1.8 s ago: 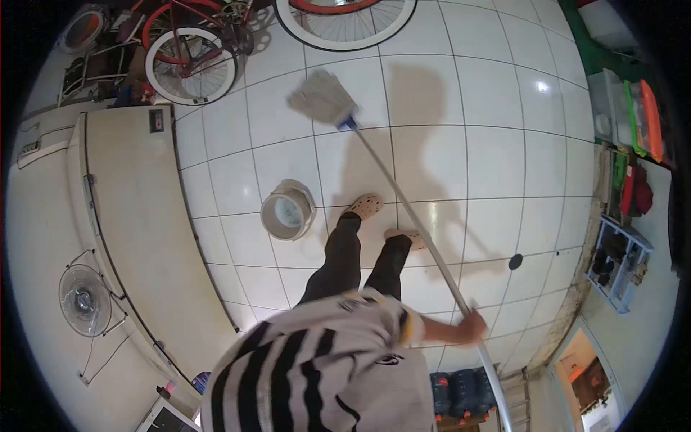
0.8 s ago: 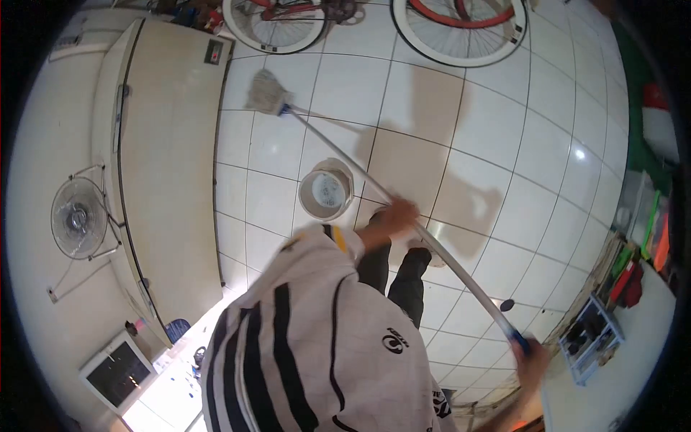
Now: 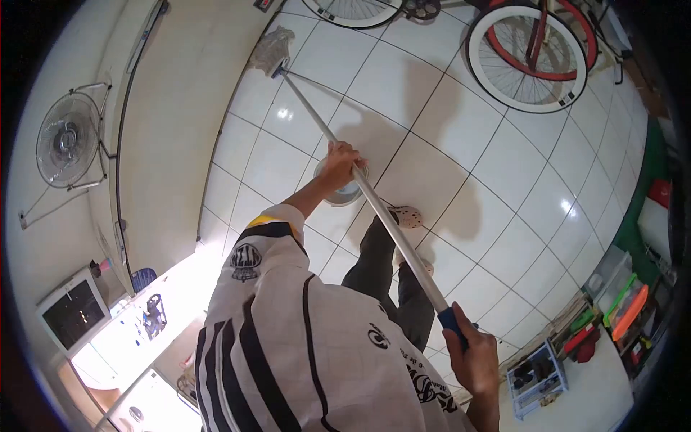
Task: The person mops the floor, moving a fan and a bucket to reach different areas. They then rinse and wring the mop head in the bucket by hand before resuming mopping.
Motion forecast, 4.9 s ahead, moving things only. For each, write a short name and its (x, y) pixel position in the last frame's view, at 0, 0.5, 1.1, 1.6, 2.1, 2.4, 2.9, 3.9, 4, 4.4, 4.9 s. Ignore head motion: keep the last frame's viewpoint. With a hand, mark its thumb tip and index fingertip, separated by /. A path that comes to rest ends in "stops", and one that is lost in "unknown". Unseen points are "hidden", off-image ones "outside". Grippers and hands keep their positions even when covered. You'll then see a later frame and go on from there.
string mop with long metal handle: (351, 167) (363, 170) (355, 189) (331, 198) (485, 250) (480, 244) (393, 179) (462, 404) (428, 408) (280, 375) (300, 380)
left hand: (361, 163)/(356, 164) (403, 202)/(403, 196) (391, 217)/(392, 215) (352, 200)/(349, 198) (524, 339)/(523, 338) (519, 328)/(518, 325) (386, 173)/(381, 174) (419, 397)/(430, 387) (384, 398)/(396, 391) (237, 354)/(240, 353) (252, 390)/(253, 389)
right hand: (442, 323)/(453, 296) (510, 353)/(518, 333) (505, 355)/(515, 344) (452, 342)/(466, 328) unknown

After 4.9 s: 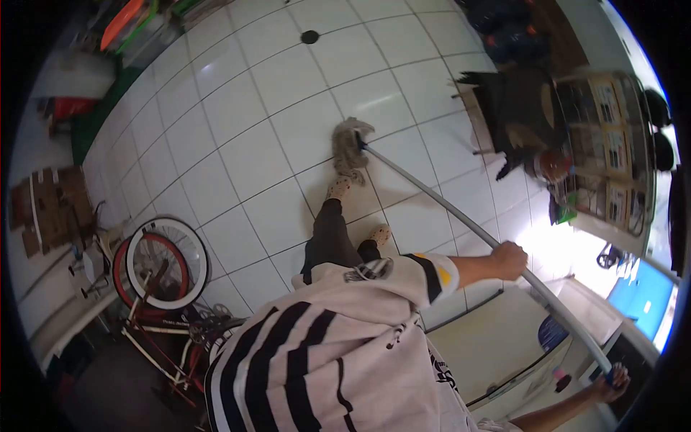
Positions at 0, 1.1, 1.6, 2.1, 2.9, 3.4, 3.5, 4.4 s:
string mop with long metal handle: (459, 215) (392, 176) (241, 194) (450, 139) (499, 180) (457, 205) (438, 238) (429, 200)
left hand: (511, 270)/(509, 268) (470, 206)/(463, 205) (280, 200)/(276, 196) (456, 166)/(461, 162) (471, 206)/(464, 200) (420, 211)/(422, 204) (391, 267)/(392, 266) (402, 201)/(404, 198)

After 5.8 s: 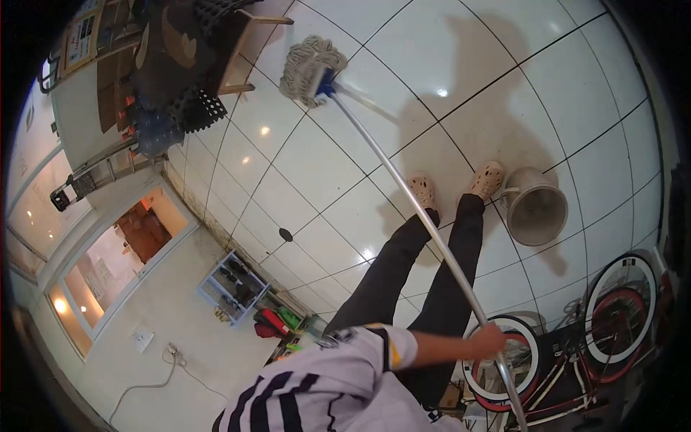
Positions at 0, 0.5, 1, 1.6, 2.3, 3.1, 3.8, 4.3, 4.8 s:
string mop with long metal handle: (402, 186) (368, 149) (457, 169) (414, 107) (386, 81) (502, 252) (169, 194) (188, 166) (348, 370)
left hand: (490, 348)/(489, 347) (410, 187)/(406, 185) (492, 371)/(491, 370) (462, 192)/(459, 190) (404, 103)/(395, 91) unknown
right hand: (530, 431)/(537, 429) (522, 338)/(521, 343) (509, 427)/(506, 429) (513, 364)/(514, 363) (502, 289)/(500, 297) unknown

